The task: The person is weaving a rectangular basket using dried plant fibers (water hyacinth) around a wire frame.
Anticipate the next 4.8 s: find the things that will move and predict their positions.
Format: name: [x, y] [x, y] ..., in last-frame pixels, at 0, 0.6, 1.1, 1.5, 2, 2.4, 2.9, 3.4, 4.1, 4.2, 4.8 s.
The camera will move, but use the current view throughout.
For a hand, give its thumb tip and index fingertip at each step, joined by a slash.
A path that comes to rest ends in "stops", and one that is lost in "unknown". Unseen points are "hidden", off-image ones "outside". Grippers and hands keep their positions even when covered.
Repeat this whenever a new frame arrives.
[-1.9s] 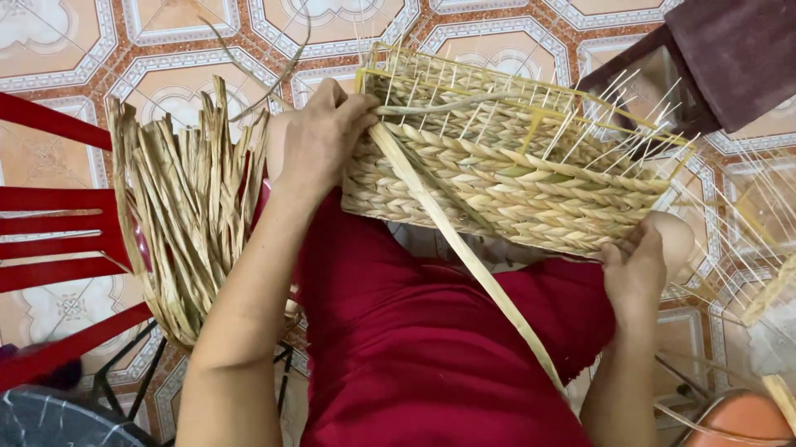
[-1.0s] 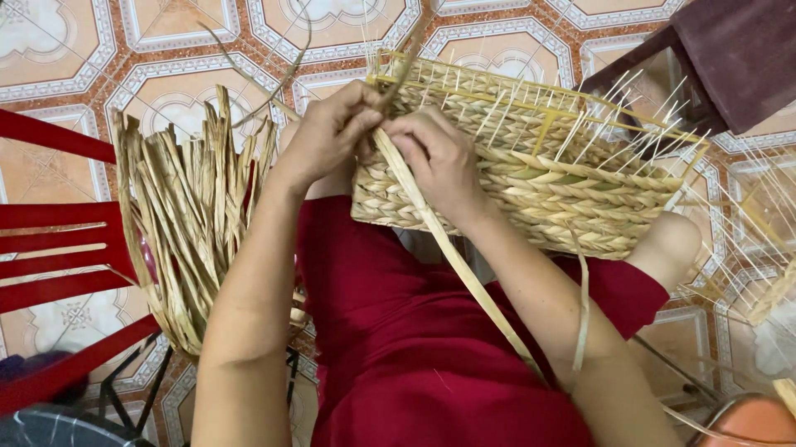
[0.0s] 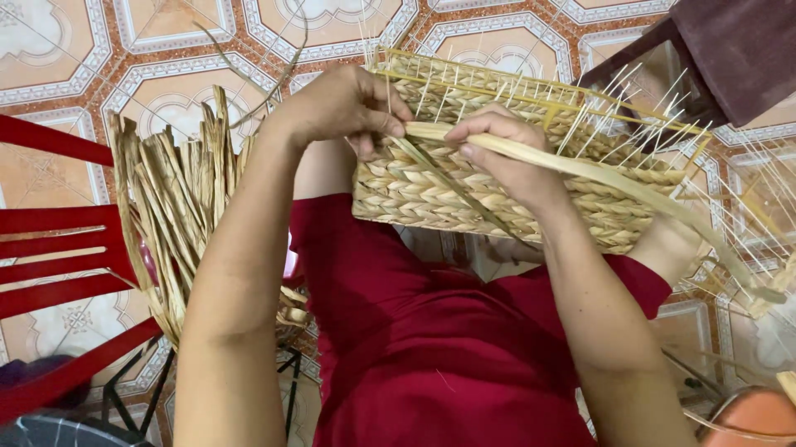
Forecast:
wide pale fiber strand: [591, 174] [585, 34] [596, 121] [578, 186] [583, 206] [574, 221] [543, 239] [512, 222] [513, 213] [570, 194] [522, 55]
thin greenish fiber strand: [466, 196] [435, 172] [453, 187] [455, 185] [474, 138] [562, 113] [534, 137] [505, 153] [528, 152] [509, 144] [458, 153]
left hand: [402, 125]/[410, 115] [394, 108]/[405, 109] [404, 110]/[408, 104] [392, 90]/[400, 88] [425, 113]/[426, 108] [424, 107]/[412, 102] [436, 107]/[432, 101] [434, 104]/[438, 106] [432, 106]/[431, 96] [433, 112]/[438, 97] [443, 116]/[441, 115]
right hand: [460, 148]/[451, 140] [432, 108]/[430, 105] [473, 131]/[483, 90] [479, 153]/[498, 144] [469, 142]/[468, 134] [477, 137]/[473, 124] [435, 145]/[437, 143] [511, 166]/[517, 169] [491, 212]/[504, 191] [502, 188]/[508, 182] [460, 132]/[464, 129]

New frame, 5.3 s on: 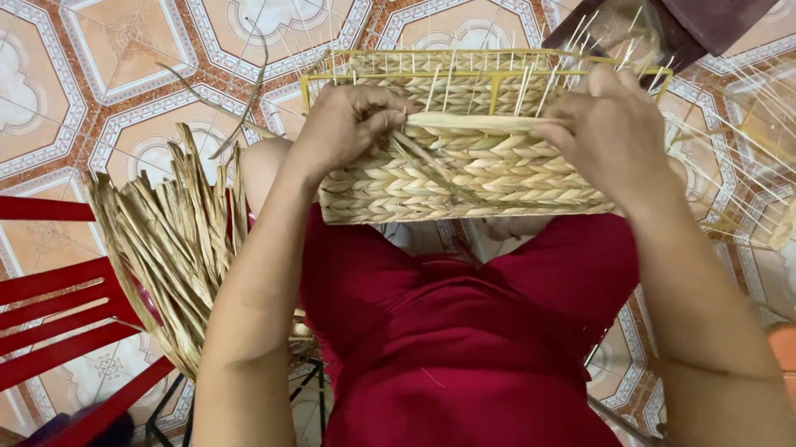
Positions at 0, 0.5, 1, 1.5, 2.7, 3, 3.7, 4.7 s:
woven rectangular basket: [480, 137] [477, 136] [458, 122] [454, 129] [461, 120] [459, 122] [475, 126] [475, 126]
wide pale fiber strand: [535, 125] [531, 159] [533, 132] [523, 133] [536, 127] [536, 127] [551, 126] [551, 126]
thin greenish fiber strand: [448, 184] [431, 174] [413, 163] [402, 159] [421, 156] [420, 153] [436, 155] [436, 155]
bunch of thin white sticks: hidden hidden hidden hidden hidden hidden [710, 166] [617, 128]
left hand: [401, 114]/[408, 108] [387, 100]/[395, 98] [379, 97]/[380, 85] [381, 96]/[375, 101] [375, 93]/[375, 79] [370, 105]/[372, 92] [576, 239]/[587, 209] [552, 203]/[561, 199]
right hand: [535, 139]/[557, 123] [674, 213]/[677, 225] [656, 250]/[658, 238] outside unknown

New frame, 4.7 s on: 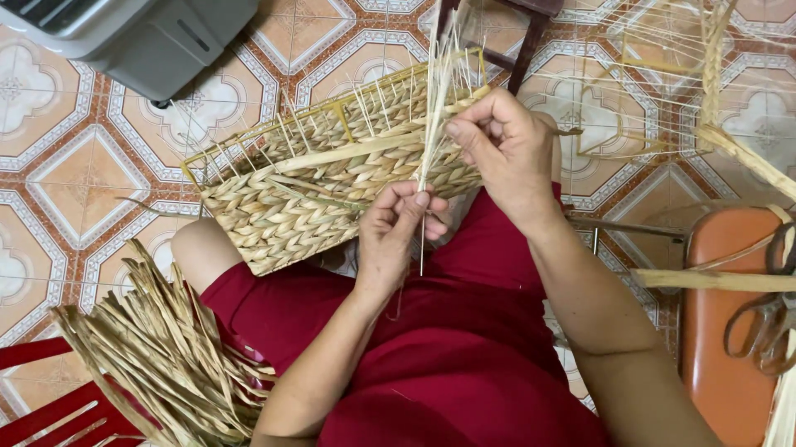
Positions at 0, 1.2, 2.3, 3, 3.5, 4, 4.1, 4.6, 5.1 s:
woven rectangular basket: [342, 161] [342, 161] [342, 161] [342, 161] [342, 141] [346, 140] stops
wide pale fiber strand: [392, 144] [392, 144] [392, 144] [392, 144] [392, 144] [392, 144] [392, 144] [392, 121] [414, 105]
thin greenish fiber strand: [323, 196] [323, 196] [323, 196] [323, 196] [323, 196] [323, 196] [323, 196] [307, 160] [297, 110]
bunch of thin white sticks: [435, 118] [371, 108] hidden hidden hidden hidden hidden hidden hidden
single thin white stick: hidden [522, 210] hidden [339, 227] [306, 138] [281, 147] [281, 145] [275, 145] hidden
left hand: [422, 196]/[432, 190] [386, 183]/[396, 178] [431, 223]/[439, 209] [321, 213]/[343, 212] [280, 178]/[274, 165] [263, 153]/[247, 132] [269, 146]/[257, 133] [262, 143]/[259, 141] [281, 140]/[277, 145]
right hand: [453, 122]/[463, 126] [500, 130]/[491, 129] [690, 177]/[655, 168] [338, 188]/[319, 175] [310, 109]/[307, 110] [267, 138]/[271, 137] [271, 138]/[272, 136] [310, 166]/[314, 159] [303, 137]/[299, 132]

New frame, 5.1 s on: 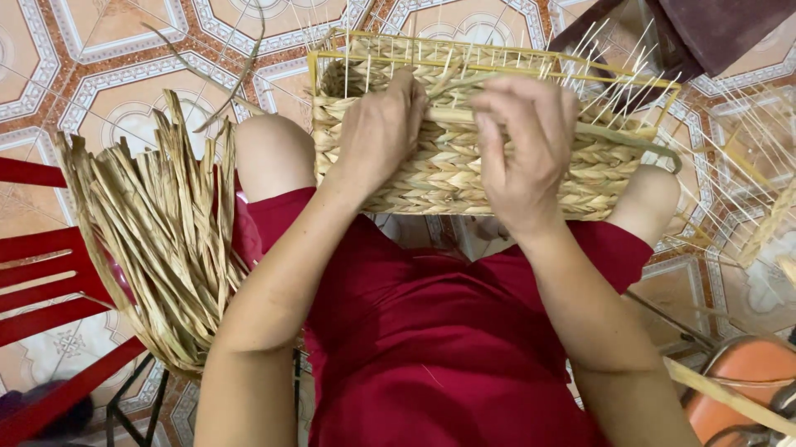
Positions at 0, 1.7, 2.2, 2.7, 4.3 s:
wide pale fiber strand: [575, 128] [536, 178] stops
thin greenish fiber strand: [479, 81] [535, 129] [528, 133] stops
left hand: [423, 96]/[414, 97] [413, 83]/[412, 80] [185, 205]/[179, 206] [141, 194]/[143, 189] [406, 125]/[408, 107]
right hand: [470, 114]/[470, 107] [578, 151]/[573, 149] unknown

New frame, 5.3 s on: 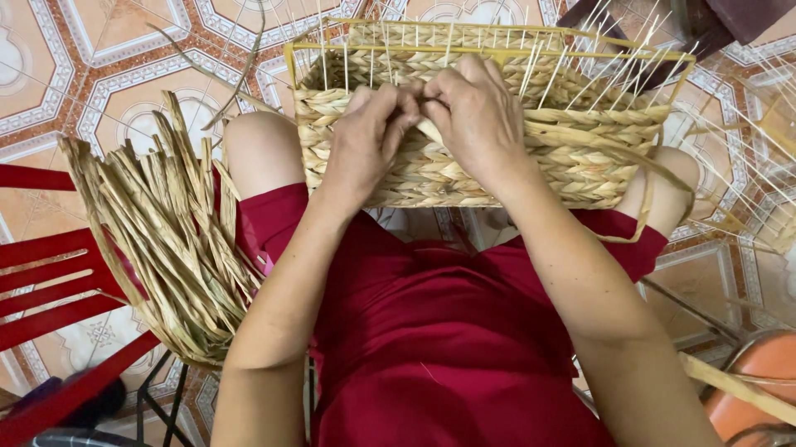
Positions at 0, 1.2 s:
wide pale fiber strand: [547, 205] [594, 29]
tan fiber strand: [597, 143] [605, 120]
left hand: [415, 117]/[408, 110] [435, 82]/[430, 88]
right hand: [425, 112]/[439, 101] [462, 87]/[461, 88]

